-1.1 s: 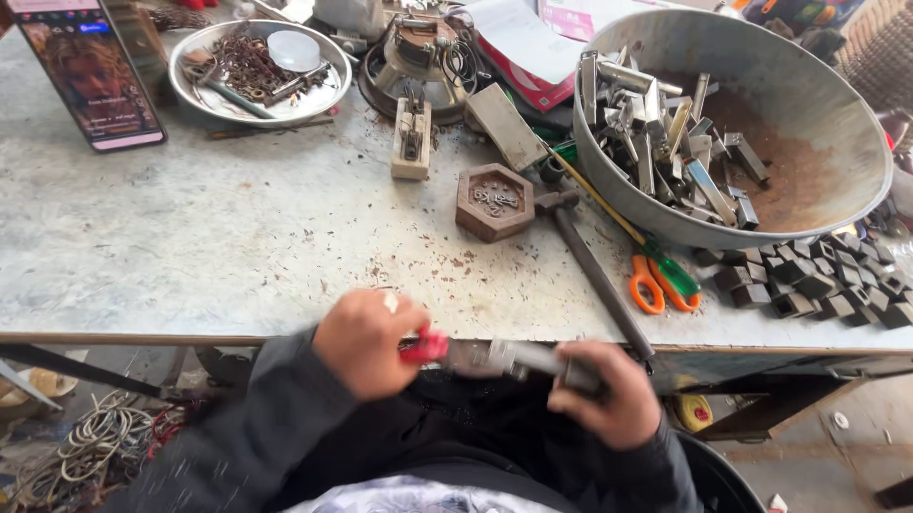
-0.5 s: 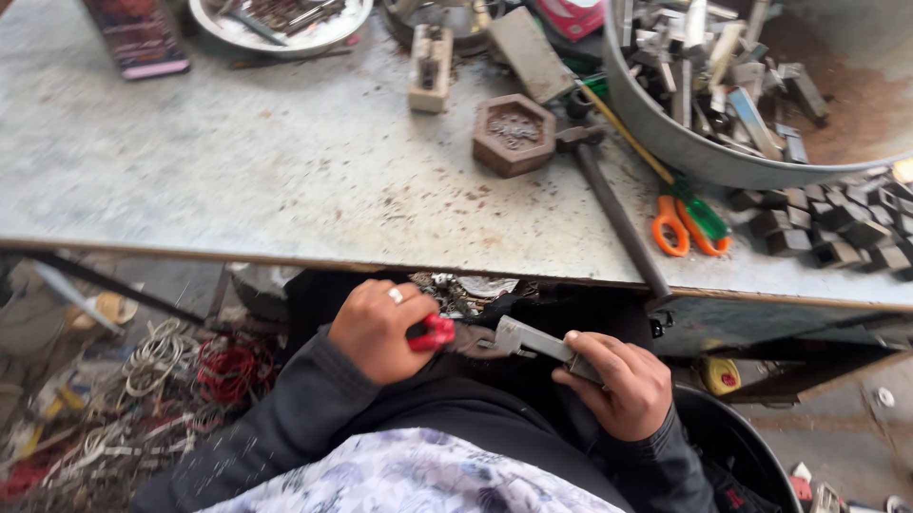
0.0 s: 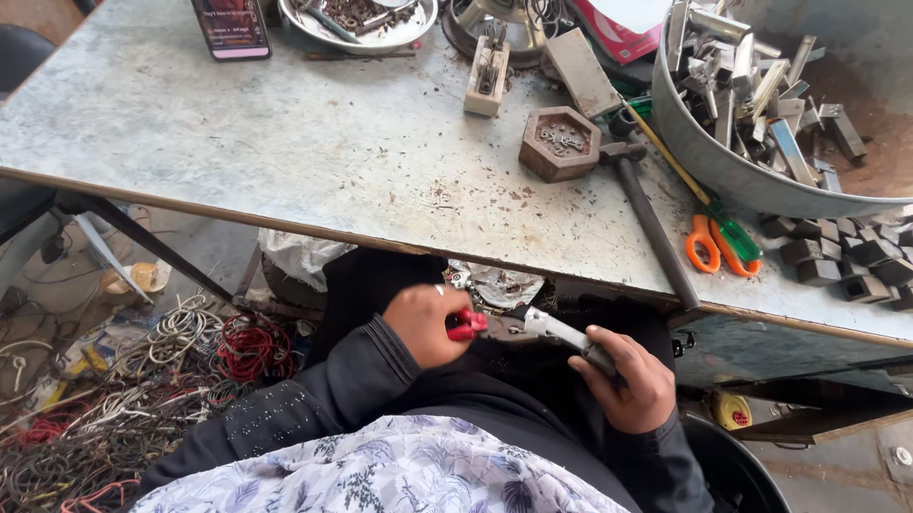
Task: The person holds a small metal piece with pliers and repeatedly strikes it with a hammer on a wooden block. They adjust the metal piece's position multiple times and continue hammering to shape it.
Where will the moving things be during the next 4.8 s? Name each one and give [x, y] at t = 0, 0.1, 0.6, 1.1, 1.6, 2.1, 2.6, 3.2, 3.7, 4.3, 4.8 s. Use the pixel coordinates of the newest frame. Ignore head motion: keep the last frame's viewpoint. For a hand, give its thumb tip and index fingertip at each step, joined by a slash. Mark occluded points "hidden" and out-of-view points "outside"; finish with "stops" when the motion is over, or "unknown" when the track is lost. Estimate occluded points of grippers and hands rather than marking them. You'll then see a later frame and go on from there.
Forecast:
red-handled pliers: [474, 325] [473, 340] [470, 359] [474, 371] [472, 372] [474, 371] [471, 368] [459, 368] [465, 365] stops
long metal piece with dark end cap: [568, 338] [567, 352] [552, 358] [549, 367] [551, 362] [555, 358] [552, 354] [548, 352] [553, 363] [549, 346] [551, 347]
left hand: [469, 334]/[464, 318] [469, 351]/[464, 335] [477, 382]/[462, 364] [476, 387]/[470, 370] [474, 388]/[471, 370] [477, 391]/[471, 374] [479, 391]/[469, 381] [470, 386]/[460, 373] [473, 389]/[467, 379] [475, 379]/[465, 375] [477, 381]/[468, 378]
right hand: [571, 361]/[592, 329] [567, 374]/[581, 338] [556, 365]/[565, 350] [557, 356]/[565, 365] [572, 334]/[558, 354] [581, 325]/[563, 346] [600, 319]/[574, 324] [584, 315]/[567, 333] [570, 381]/[559, 348] [558, 359]/[565, 327] [553, 347]/[566, 333]

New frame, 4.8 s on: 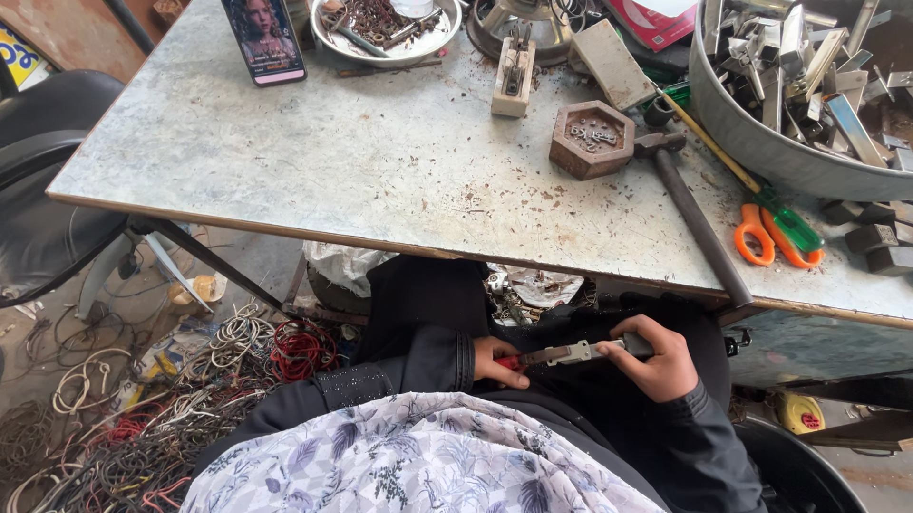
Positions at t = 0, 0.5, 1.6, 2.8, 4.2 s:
red-handled pliers: [512, 362] [517, 363] [549, 349] [561, 394] [594, 402]
long metal piece with dark end cap: [599, 349] [600, 346] [677, 363] [675, 384] [701, 374]
left hand: [524, 385]/[515, 382] [522, 382]/[517, 385] [566, 374]/[549, 375] [576, 405]/[569, 414] [610, 418]/[604, 422]
right hand: [601, 349]/[614, 334] [613, 334]/[615, 340] [679, 335]/[701, 340] [825, 367]/[738, 380] [777, 332]/[735, 344]

